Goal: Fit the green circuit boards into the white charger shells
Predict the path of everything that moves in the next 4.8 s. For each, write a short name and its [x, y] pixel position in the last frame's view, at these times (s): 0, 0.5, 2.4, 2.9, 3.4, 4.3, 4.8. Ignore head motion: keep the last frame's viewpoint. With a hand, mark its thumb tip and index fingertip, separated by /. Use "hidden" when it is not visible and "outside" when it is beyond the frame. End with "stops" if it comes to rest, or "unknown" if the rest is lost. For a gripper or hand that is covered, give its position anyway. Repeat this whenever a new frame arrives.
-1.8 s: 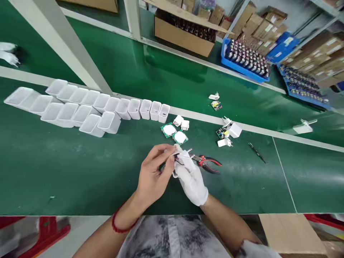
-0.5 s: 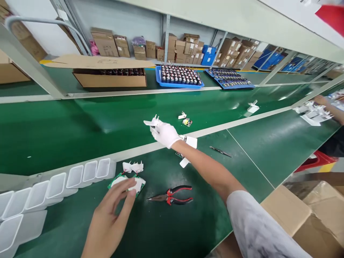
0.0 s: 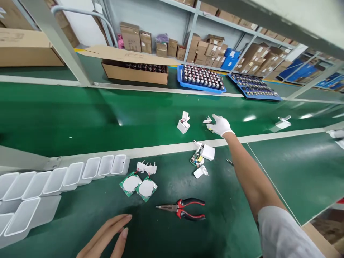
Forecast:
green circuit board with white pad: [211, 128] [221, 125] hidden hidden hidden hidden hidden
right hand: [205, 125]/[208, 118] [215, 121]/[218, 113] unknown

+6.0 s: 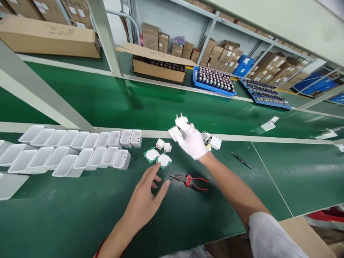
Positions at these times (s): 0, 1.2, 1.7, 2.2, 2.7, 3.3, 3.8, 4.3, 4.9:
white charger shell: [177, 133] [220, 156] stops
green circuit board with white pad: hidden [184, 147] [138, 213] [142, 210] [142, 209] [140, 211] [142, 209] [142, 213] [142, 212]
white charger shell: [122, 159] [122, 159] [139, 201] [145, 204] stops
left hand: [167, 181]/[161, 163] [137, 199]/[128, 179] [142, 211]/[136, 189] [147, 214]/[139, 186] [148, 212]/[142, 187] [147, 213]/[145, 186] [149, 212]/[146, 185] [152, 217]/[148, 188] [150, 217]/[147, 186]
right hand: [174, 133]/[173, 129] [189, 152]/[187, 139] [154, 208]/[146, 197] [154, 208]/[153, 195] [155, 207]/[154, 197] [154, 211]/[155, 198] [156, 205]/[155, 201] [157, 206]/[159, 203] [155, 206]/[155, 201]

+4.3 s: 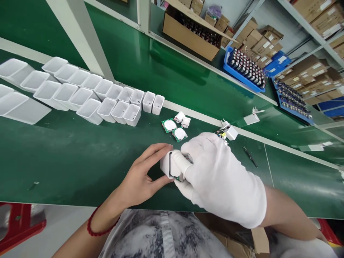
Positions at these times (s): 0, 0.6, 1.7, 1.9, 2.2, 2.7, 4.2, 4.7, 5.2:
white charger shell: [168, 164] [163, 163] [189, 166] [192, 174] [194, 168] [200, 165] [249, 162] [274, 147] [241, 91]
left hand: [172, 175]/[175, 148] [171, 174]/[175, 146] [183, 174]/[188, 154] [180, 167]/[188, 152] [178, 157]/[181, 148] [183, 157]/[182, 149] [204, 193]/[205, 188] [205, 198]/[204, 192] [198, 209]/[203, 197]
right hand: [183, 166]/[185, 164] [183, 164]/[184, 160] [183, 167]/[169, 165] unknown

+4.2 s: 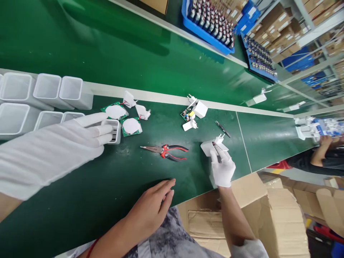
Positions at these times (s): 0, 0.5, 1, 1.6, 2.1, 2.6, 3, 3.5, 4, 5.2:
white charger shell: [210, 148] [210, 143] [184, 73] [257, 90] stops
white charger shell with plug cap: [200, 109] [200, 109] [201, 108] [201, 106] [175, 147] [162, 163] [145, 156] [149, 162] [138, 160] [212, 122]
left hand: [172, 191]/[176, 181] [173, 196]/[176, 184] [168, 209]/[176, 190] [168, 203]/[177, 186] [176, 168]/[168, 132] [160, 182]/[155, 145] [150, 167]/[134, 141] [149, 172]/[127, 150] [137, 172]/[136, 143] [178, 165]/[178, 150]
right hand: [214, 149]/[216, 144] [222, 137]/[214, 129] [184, 71]/[187, 69] [200, 110]/[204, 95] [175, 168]/[185, 110] [159, 181]/[171, 132] [156, 187]/[154, 146] [164, 149]/[149, 140] [151, 169]/[149, 140] [215, 112]/[214, 115]

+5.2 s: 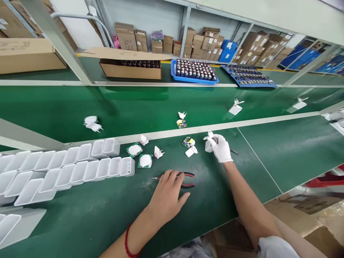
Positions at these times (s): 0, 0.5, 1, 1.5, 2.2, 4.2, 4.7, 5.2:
green circuit board with white pad: [182, 123] [186, 123] [185, 117] [125, 189] [107, 216] [116, 211] [123, 210] [102, 211]
white charger shell: [127, 166] [127, 166] [127, 167] [132, 195] [121, 201] [126, 207] [127, 207] [111, 206]
green circuit board with white pad: [90, 120] [90, 120] [90, 120] [90, 120] [90, 120] [90, 120] [180, 115] [175, 127]
left hand: [185, 191]/[184, 176] [181, 202]/[180, 186] [124, 175]/[129, 175] [133, 205]/[125, 186] [126, 210]/[124, 188] [135, 206]/[127, 186] [121, 206]/[131, 187] [96, 209]/[114, 185]
right hand: [209, 136]/[211, 138] [180, 121]/[186, 115] [183, 107]/[184, 103] [136, 191]/[141, 153] [124, 206]/[126, 172] [134, 218]/[119, 187] [182, 116]/[187, 109] unknown

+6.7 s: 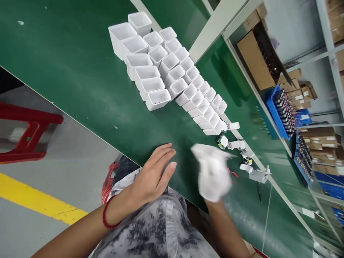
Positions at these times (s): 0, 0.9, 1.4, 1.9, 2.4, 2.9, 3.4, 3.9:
white charger shell with plug cap: [259, 176] [259, 176] [259, 176] [261, 175] [263, 175] [237, 171] [219, 169] [203, 157]
white charger shell: hidden [239, 163] outside [328, 155] [312, 151] stops
red and black needle-nose pliers: [230, 172] [230, 172] [230, 172] [230, 172] [230, 172] [230, 172] [230, 172] [225, 165]
left hand: [172, 166]/[178, 155] [177, 165]/[181, 158] [195, 163]/[196, 158] [193, 164]/[198, 160] [199, 168]/[207, 163] [225, 175]/[245, 145] [216, 174]/[228, 137] [211, 169]/[211, 124]

